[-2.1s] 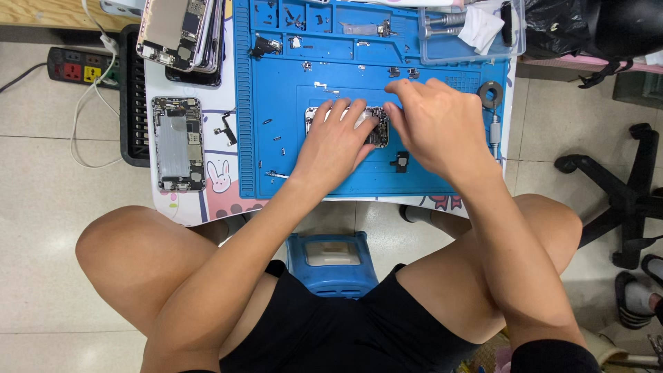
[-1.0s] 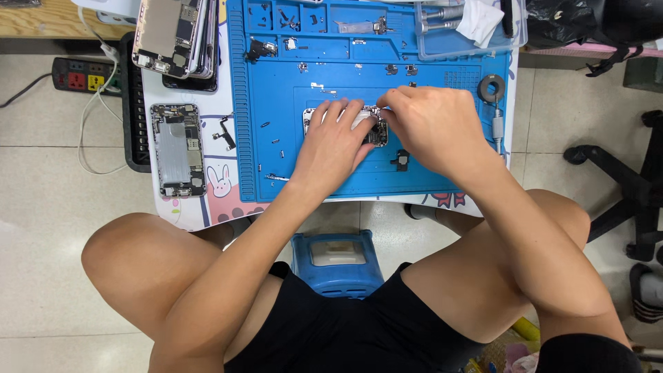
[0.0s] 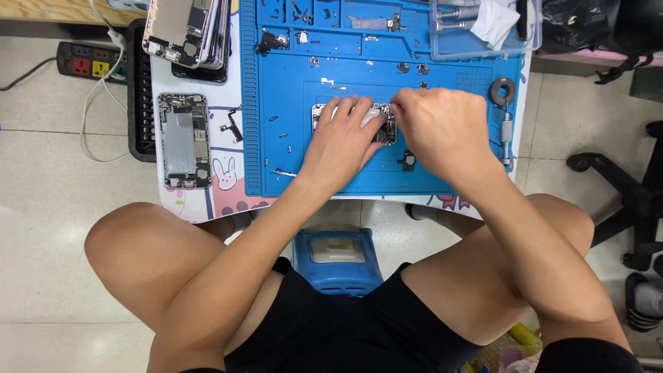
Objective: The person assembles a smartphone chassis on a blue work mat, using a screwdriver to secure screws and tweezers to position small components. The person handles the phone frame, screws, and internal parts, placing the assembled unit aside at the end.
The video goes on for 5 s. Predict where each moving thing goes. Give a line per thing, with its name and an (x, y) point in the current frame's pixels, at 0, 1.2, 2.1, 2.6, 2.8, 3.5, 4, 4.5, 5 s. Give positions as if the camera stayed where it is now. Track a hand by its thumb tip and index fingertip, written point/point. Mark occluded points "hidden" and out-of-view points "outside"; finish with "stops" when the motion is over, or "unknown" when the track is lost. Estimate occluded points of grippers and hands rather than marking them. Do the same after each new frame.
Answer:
left hand: (378, 144)/(379, 120) (371, 146)/(377, 123) (385, 157)/(380, 132) (386, 159)/(382, 130) (388, 156)/(383, 122) stops
right hand: (401, 103)/(406, 108) (408, 104)/(407, 102) (405, 99)/(406, 98) (413, 110)/(412, 93) (419, 107)/(417, 89) (413, 100)/(413, 87) (413, 102)/(413, 88) (408, 97)/(401, 82) (400, 91)/(400, 78)

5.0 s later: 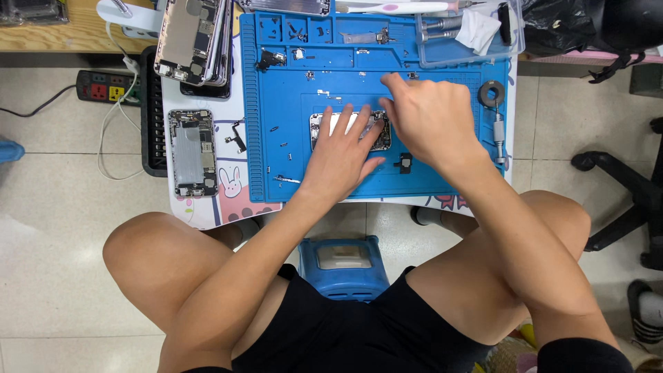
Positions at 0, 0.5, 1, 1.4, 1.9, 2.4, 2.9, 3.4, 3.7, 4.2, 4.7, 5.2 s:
open smartphone chassis: (350, 132) (350, 132) (350, 132) (350, 132) (350, 132) (352, 130) (357, 128) (367, 130) (363, 140) (361, 140) (371, 129) (382, 123)
light blue precision screwdriver: hidden hidden (461, 103) (514, 115) (492, 125) (494, 124) (490, 134) stops
left hand: (385, 158)/(380, 124) (386, 159)/(381, 128) (388, 154)/(384, 125) (387, 154)/(383, 123) (389, 150)/(381, 121) (379, 147)/(385, 115) (388, 145)/(388, 95) (383, 104)/(367, 77) (368, 116)/(362, 102) (366, 112)/(360, 103) (365, 108)/(350, 101) (324, 81)/(288, 55)
right hand: (390, 97)/(390, 86) (390, 97)/(389, 93) (454, 97)/(449, 87) (509, 117)/(511, 104) (488, 131)/(499, 115) (485, 123)/(501, 107) (415, 146)/(413, 131) (395, 124)/(389, 109) (388, 124)/(381, 110) (387, 124)/(374, 108) (358, 148)/(392, 79) (386, 151)/(391, 94)

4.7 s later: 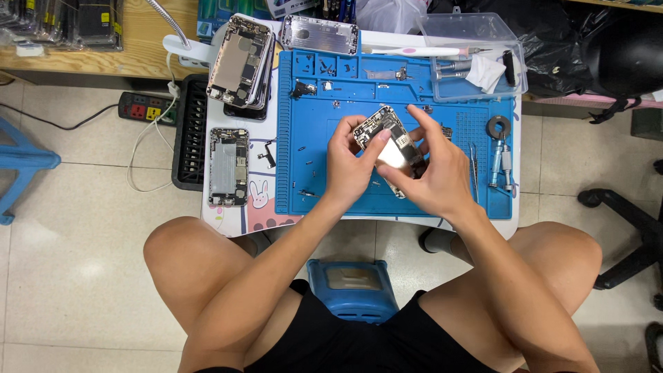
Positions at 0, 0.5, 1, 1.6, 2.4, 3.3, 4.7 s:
left hand: (387, 132)/(373, 126) (356, 106)/(325, 85) (348, 166)/(349, 144) (357, 169)/(354, 156) (359, 165)/(354, 153) (359, 167)/(350, 154) (359, 171)/(350, 150)
right hand: (379, 166)/(412, 109) (403, 171)/(409, 122) (385, 177)/(384, 162) (383, 176)/(384, 164) (449, 136)/(452, 134) (412, 109)/(411, 106) (411, 110)/(412, 112)

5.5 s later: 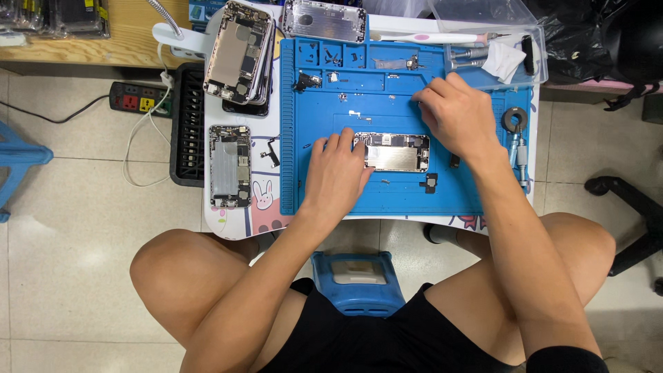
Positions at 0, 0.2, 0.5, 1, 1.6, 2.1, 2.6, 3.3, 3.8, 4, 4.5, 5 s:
tiny black and silver phone component: (415, 98) (421, 99) (394, 129) (390, 130) (386, 130) (382, 132) (379, 134) (371, 132) (362, 141) (360, 140) stops
left hand: (368, 172)/(359, 151) (368, 170)/(359, 148) (384, 146)/(387, 140) (381, 143)/(387, 132) (385, 138)/(385, 127) (378, 136)/(380, 129) (378, 138)/(380, 131) (353, 141)/(357, 130) (354, 161)/(349, 152) stops
right hand: (425, 102)/(421, 101) (422, 103)/(421, 97) (395, 129)/(402, 106) (388, 134)/(395, 121) (389, 133)/(393, 122) (386, 135)/(386, 127) (382, 135)/(378, 129) (377, 131)/(374, 128) (369, 147)/(369, 146) (369, 146)/(367, 145) (366, 144)/(363, 141) (365, 144)/(361, 139)

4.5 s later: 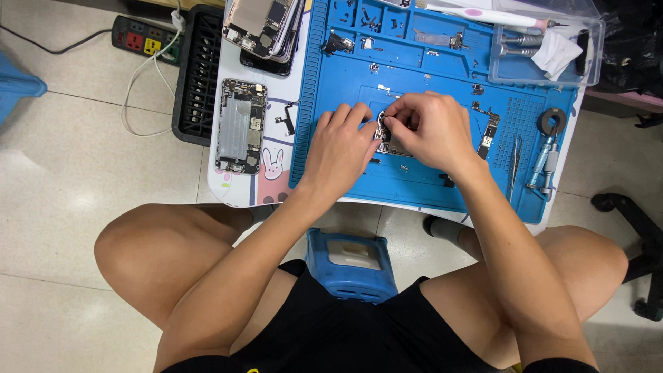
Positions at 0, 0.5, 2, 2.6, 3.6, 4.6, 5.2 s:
left hand: (377, 140)/(372, 130) (378, 141)/(372, 130) (383, 135)/(376, 124) (385, 138)/(381, 119) (385, 141)/(377, 125) (387, 141)/(377, 132) (390, 143)/(379, 128)
right hand: (392, 122)/(390, 119) (391, 122)/(388, 116) (397, 113)/(396, 108) (396, 114)/(397, 107) (394, 115)/(395, 107) (392, 117)/(393, 117) (393, 118)/(393, 120)

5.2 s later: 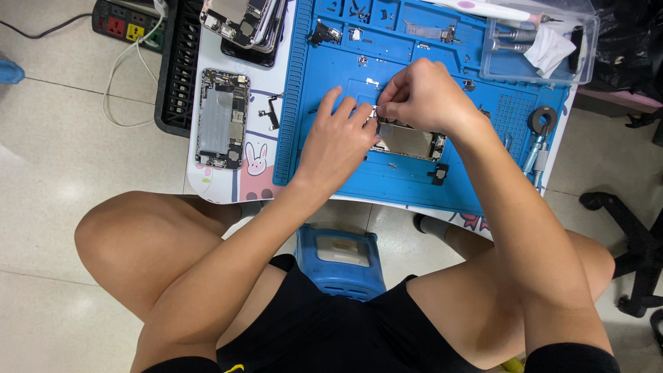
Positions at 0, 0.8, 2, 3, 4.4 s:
open smartphone chassis: (407, 136) (404, 135) (400, 132) (413, 131) (403, 182)
left hand: (379, 138)/(368, 123) (378, 139)/(368, 127) (375, 133)/(374, 116) (398, 112)/(400, 77) (420, 155)/(427, 138)
right hand: (382, 113)/(382, 115) (384, 110)/(381, 113) (409, 132)/(413, 114) (424, 128)/(425, 133) (442, 153)/(436, 142)

